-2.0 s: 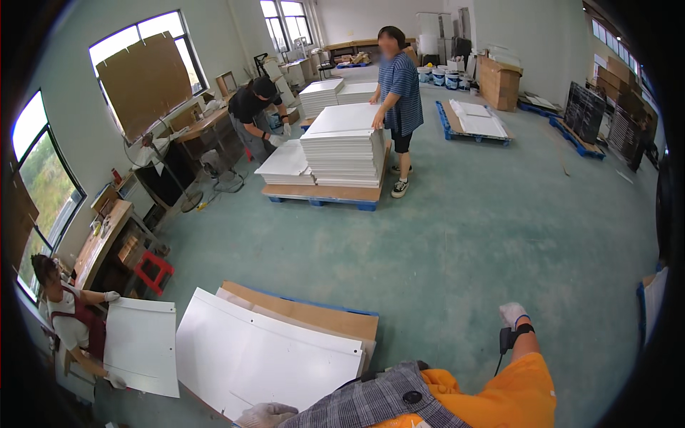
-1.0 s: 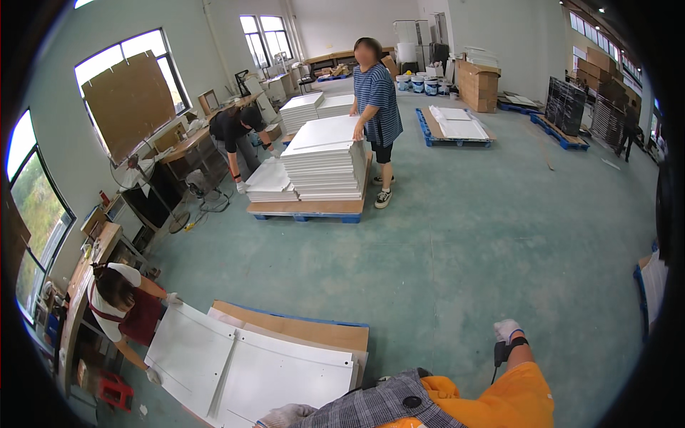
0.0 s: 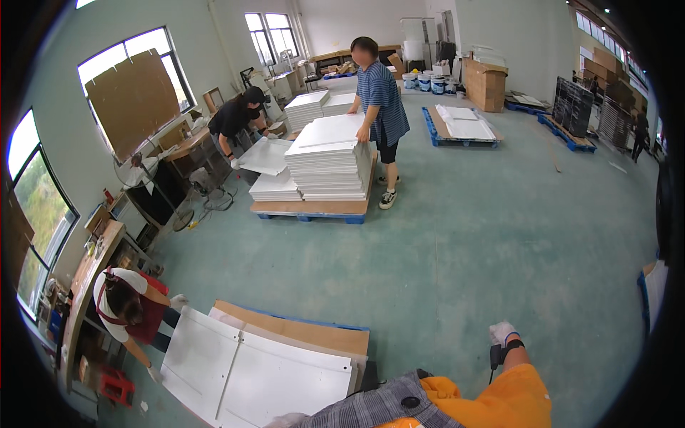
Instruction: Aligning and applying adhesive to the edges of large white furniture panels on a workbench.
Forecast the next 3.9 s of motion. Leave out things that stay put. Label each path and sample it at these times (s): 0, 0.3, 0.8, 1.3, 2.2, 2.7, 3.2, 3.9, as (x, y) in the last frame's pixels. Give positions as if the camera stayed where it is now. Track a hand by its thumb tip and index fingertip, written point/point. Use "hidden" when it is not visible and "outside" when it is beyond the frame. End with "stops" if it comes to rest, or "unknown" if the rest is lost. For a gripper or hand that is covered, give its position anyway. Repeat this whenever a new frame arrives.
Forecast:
left hand: (314, 421)/(317, 421) (312, 422)/(313, 422) (301, 425)/(300, 425) outside outside outside outside (286, 411)/(286, 410)
right hand: (491, 329)/(490, 335) (489, 328)/(490, 335) (486, 329)/(487, 335) (527, 291)/(527, 297) (488, 322)/(485, 326) (474, 317)/(471, 322) (473, 327)/(472, 331) (562, 258)/(554, 260)

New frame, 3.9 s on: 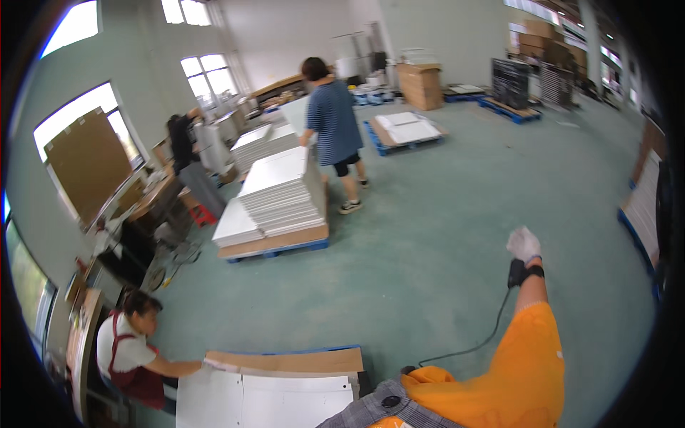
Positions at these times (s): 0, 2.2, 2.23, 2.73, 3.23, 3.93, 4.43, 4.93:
right hand: (523, 226)/(516, 230) (382, 332)/(386, 334) (382, 334)/(387, 336) (397, 340)/(401, 342) (388, 344)/(392, 347) (384, 346)/(388, 348) (385, 345)/(388, 347) (398, 348)/(401, 346)

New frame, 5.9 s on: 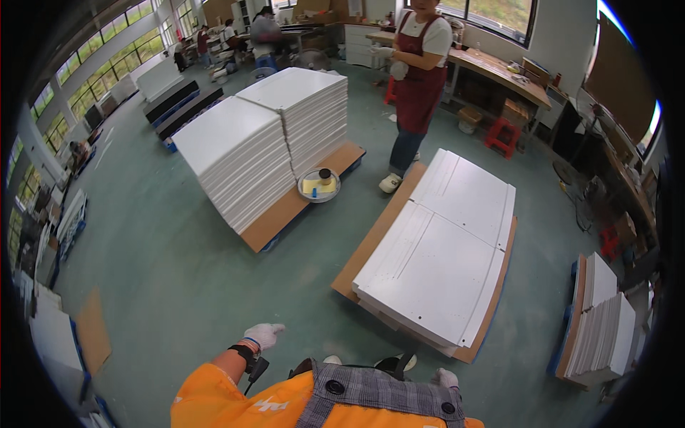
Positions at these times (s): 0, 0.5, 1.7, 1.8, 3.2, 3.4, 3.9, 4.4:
left hand: (278, 336)/(283, 330) (246, 375)/(245, 380) (213, 282)/(210, 289) (207, 268)/(205, 275) unknown
right hand: (440, 369)/(435, 373) (403, 327)/(403, 331) (358, 254)/(358, 258) (351, 248)/(350, 252) (245, 153)/(245, 146) stops

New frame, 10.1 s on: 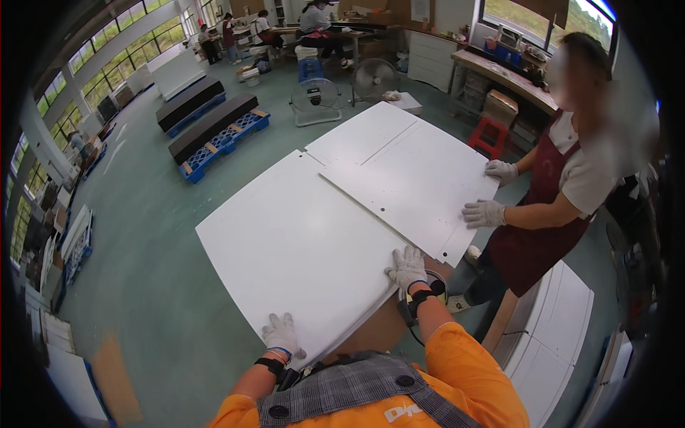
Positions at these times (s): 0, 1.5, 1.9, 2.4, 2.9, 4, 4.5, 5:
large white furniture panel: (296, 244) (296, 244) (296, 244) (296, 244) (304, 248) (304, 263) stops
left hand: (303, 356)/(285, 314) (303, 358)/(284, 317) (303, 358)/(284, 319) (294, 353)/(259, 339) (287, 354)/(274, 353) (289, 354)/(282, 357) (288, 362)/(288, 366) (282, 356)/(278, 358)
right hand: (385, 270)/(397, 250) (382, 268)/(396, 247) (383, 268)/(397, 247) (384, 268)/(404, 250) (388, 267)/(388, 278) (388, 276)/(384, 286) (391, 289)/(387, 290) (382, 289)/(376, 296)

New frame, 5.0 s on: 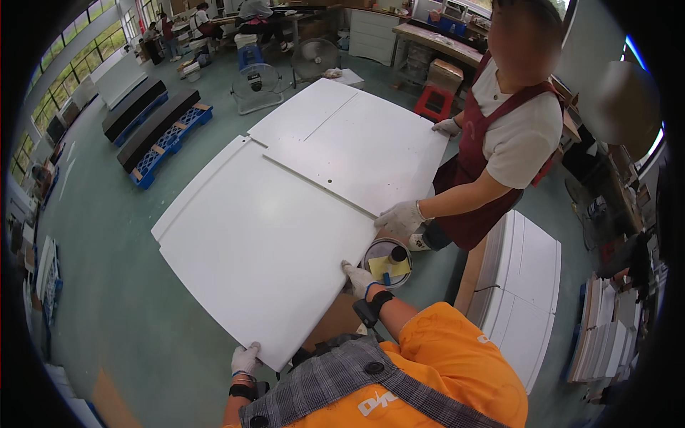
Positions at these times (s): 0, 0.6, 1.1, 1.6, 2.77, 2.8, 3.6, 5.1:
large white furniture panel: (264, 249) (264, 244) (263, 243) (264, 244) (269, 263) (269, 263) (268, 248) (259, 247)
left hand: (258, 343)/(255, 347) (255, 340)/(251, 341) (256, 339)/(252, 341) (257, 340)/(253, 344) (258, 362)/(254, 365) (255, 363)/(249, 366) (261, 265)/(241, 252) (263, 271)/(245, 259)
right hand: (343, 260)/(339, 268) (342, 259)/(340, 267) (344, 258)/(342, 268) (345, 259)/(345, 271) (348, 286)/(345, 294) (348, 287)/(345, 295) (323, 261)/(328, 270) (250, 177)/(263, 162)

